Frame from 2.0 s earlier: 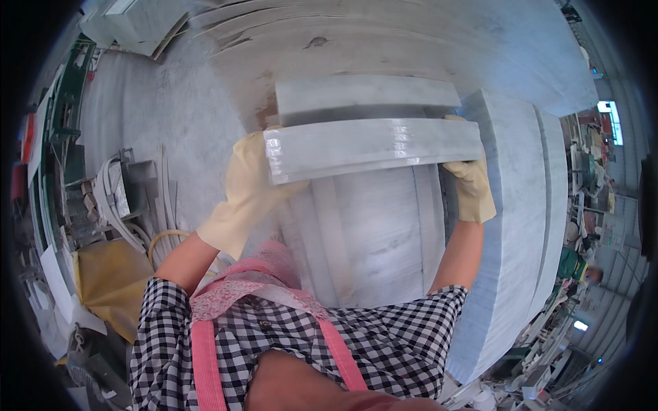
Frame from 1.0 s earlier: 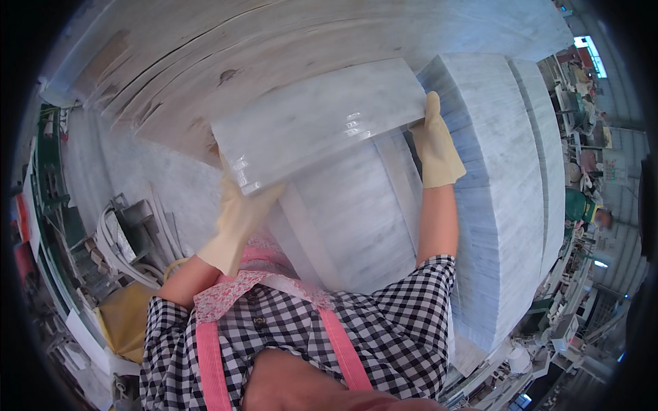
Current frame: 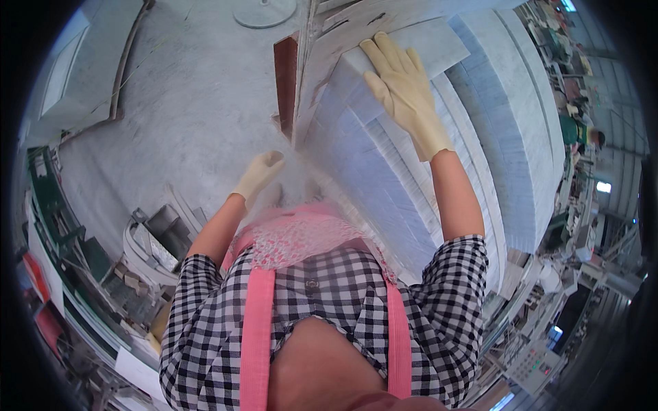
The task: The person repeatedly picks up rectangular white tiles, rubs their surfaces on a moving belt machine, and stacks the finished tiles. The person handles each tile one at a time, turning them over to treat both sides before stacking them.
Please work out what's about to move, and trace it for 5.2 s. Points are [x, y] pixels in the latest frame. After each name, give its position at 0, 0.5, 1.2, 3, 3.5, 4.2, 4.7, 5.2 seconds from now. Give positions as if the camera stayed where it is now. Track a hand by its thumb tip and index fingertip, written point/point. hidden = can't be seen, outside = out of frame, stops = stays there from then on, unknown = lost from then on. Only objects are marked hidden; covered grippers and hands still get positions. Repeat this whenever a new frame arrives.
bundle of white marble tiles: [416, 68] [416, 68] [374, 100] [418, 182] [418, 182] hidden hidden hidden
left hand: [284, 162]/[281, 155] [353, 154]/[339, 119] [343, 152]/[280, 120] [406, 297]/[397, 294] [454, 380]/[458, 375] [486, 386]/[487, 384] [494, 323]/[493, 321] [489, 294]/[485, 293]
right hand: [366, 73]/[368, 45] [498, 106]/[482, 90] [448, 54]/[423, 61] [325, 331]/[320, 327] [344, 360]/[341, 358] [421, 380]/[420, 378] [451, 370]/[451, 368] [478, 350]/[473, 349]

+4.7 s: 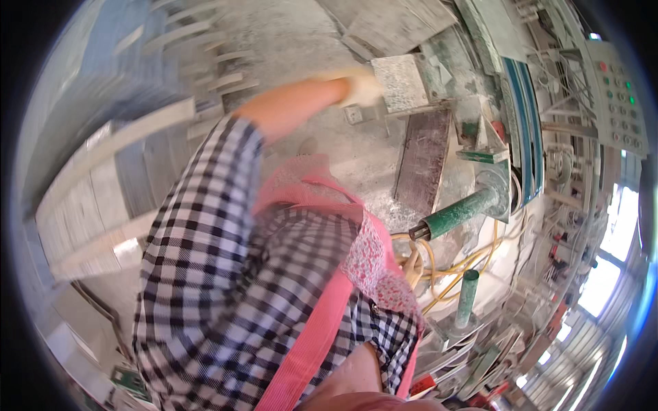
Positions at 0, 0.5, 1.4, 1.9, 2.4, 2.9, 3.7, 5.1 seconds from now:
bundle of white marble tiles: hidden hidden [543, 188] [543, 188] [516, 217] [526, 245] [546, 265] [540, 262]
left hand: [374, 96]/[373, 94] [307, 75]/[302, 83] [502, 84]/[516, 63] [501, 107]/[525, 84] [485, 146]/[513, 118] [489, 194]/[512, 164] [507, 220]/[537, 190] [515, 204]/[535, 174]
right hand: [396, 251]/[406, 243] [448, 161]/[438, 166] [342, 246]/[338, 240] [436, 335]/[432, 325] [517, 208]/[517, 214] [523, 237]/[522, 230] [506, 273]/[514, 266] [504, 267]/[519, 258]

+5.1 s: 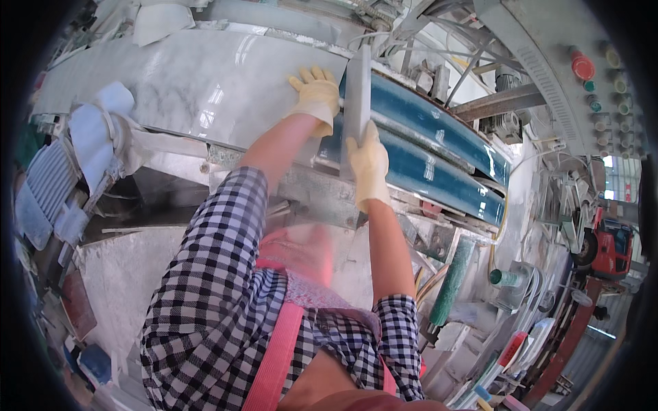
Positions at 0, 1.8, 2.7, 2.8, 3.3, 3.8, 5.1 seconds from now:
bundle of white marble tiles: [357, 108] [357, 89] [361, 96] [361, 98] [358, 91] [341, 126] [331, 132]
white marble tile: [319, 111] [324, 98] hidden hidden hidden hidden hidden
left hand: [333, 101]/[323, 74] [312, 76]/[313, 70] [269, 65]/[265, 60] [271, 56]/[273, 54] [329, 70]/[343, 52] [304, 111]/[313, 93] [274, 132]/[278, 110]
right hand: [349, 140]/[371, 122] [347, 115]/[378, 102] [363, 120]/[387, 106] [362, 119]/[388, 107] [344, 136]/[384, 110] [358, 161]/[362, 120] [372, 171]/[403, 142]

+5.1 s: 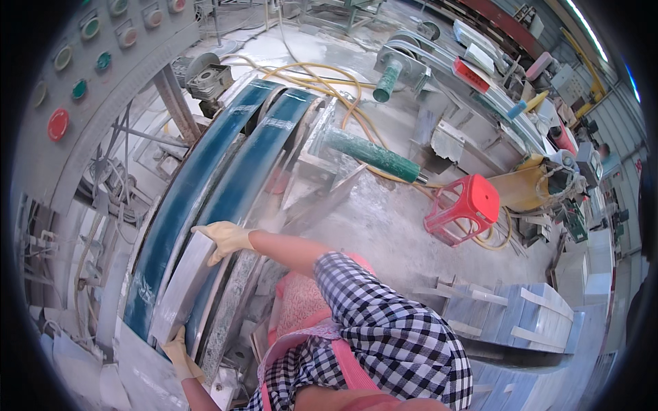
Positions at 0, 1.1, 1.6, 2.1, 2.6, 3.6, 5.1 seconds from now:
bundle of white marble tiles: [183, 288] [271, 296] [485, 268] [532, 215] [569, 216] [600, 248] [614, 270]
left hand: [182, 329]/[167, 321] [233, 342]/[223, 321] [445, 265]/[430, 252] [507, 188]/[501, 185] [556, 192]/[547, 197] [592, 233]/[587, 237] [605, 256]/[612, 257]
right hand: [214, 265]/[195, 229] [303, 267]/[297, 259] [495, 274]/[483, 275] [533, 245]/[523, 247] [568, 247]/[562, 252] [602, 267]/[596, 276] [605, 295]/[611, 294]

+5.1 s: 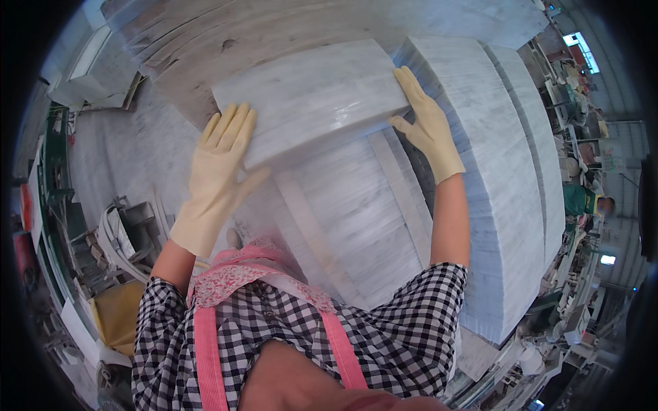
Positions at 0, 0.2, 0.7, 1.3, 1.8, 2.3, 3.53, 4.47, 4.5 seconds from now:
bundle of white marble tiles: [324, 125] [324, 124] [303, 158] [284, 151] [342, 134] [342, 134] [390, 161] [205, 13] [205, 13]
left hand: [257, 172]/[252, 113] [263, 168]/[249, 109] [267, 206]/[218, 162] [260, 193]/[207, 152] [194, 192]/[187, 181] [195, 177]/[195, 177] [310, 182]/[297, 154] [230, 196]/[224, 192] [229, 195]/[223, 192]
right hand: [392, 120]/[401, 72] [395, 113]/[406, 72] [397, 121]/[391, 126] [397, 118]/[383, 115] [450, 122]/[446, 88] [368, 94]/[385, 68] [457, 127]/[451, 73] [420, 261]/[409, 245] [392, 273]/[385, 261]

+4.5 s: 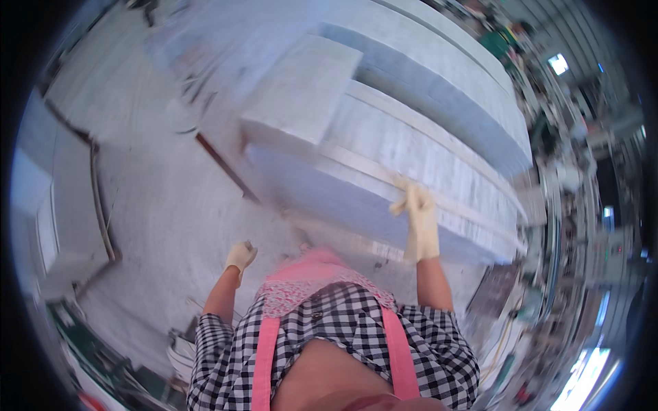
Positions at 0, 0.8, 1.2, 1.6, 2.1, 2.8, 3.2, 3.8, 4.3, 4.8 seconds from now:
left hand: [257, 248]/[251, 250] [302, 233]/[297, 237] [369, 213]/[366, 216] [435, 203]/[430, 206] [443, 173]/[438, 175] [470, 148]/[465, 149] [474, 108]/[471, 111] [434, 74]/[433, 77] [458, 52]/[457, 55] [472, 41]/[471, 39]
right hand: [409, 186]/[398, 183] [386, 284]/[382, 285] [389, 284]/[383, 285] [409, 291]/[408, 289] [435, 238]/[429, 242] [458, 198]/[455, 200] [470, 170]/[467, 173] [461, 123]/[460, 128] [474, 116]/[470, 119] [510, 93]/[505, 96]

